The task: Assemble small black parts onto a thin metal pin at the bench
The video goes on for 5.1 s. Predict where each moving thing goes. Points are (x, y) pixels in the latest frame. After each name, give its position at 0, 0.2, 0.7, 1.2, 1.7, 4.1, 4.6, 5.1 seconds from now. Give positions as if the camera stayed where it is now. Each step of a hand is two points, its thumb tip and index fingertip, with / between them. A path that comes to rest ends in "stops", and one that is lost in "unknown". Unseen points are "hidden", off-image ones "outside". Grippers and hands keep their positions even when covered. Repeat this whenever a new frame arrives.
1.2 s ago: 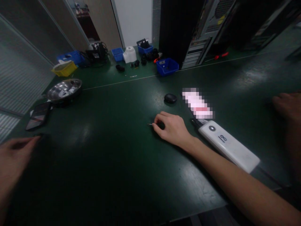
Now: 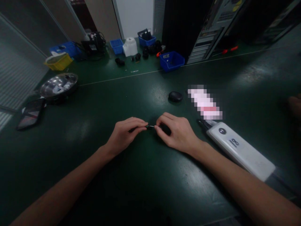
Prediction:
thin metal pin with black body: (158, 127) (158, 128) (157, 130) (158, 127) (160, 125) stops
left hand: (144, 131)/(149, 126) (144, 131)/(149, 127) (144, 134)/(151, 129) (145, 132)/(151, 125) (145, 130)/(153, 120) unknown

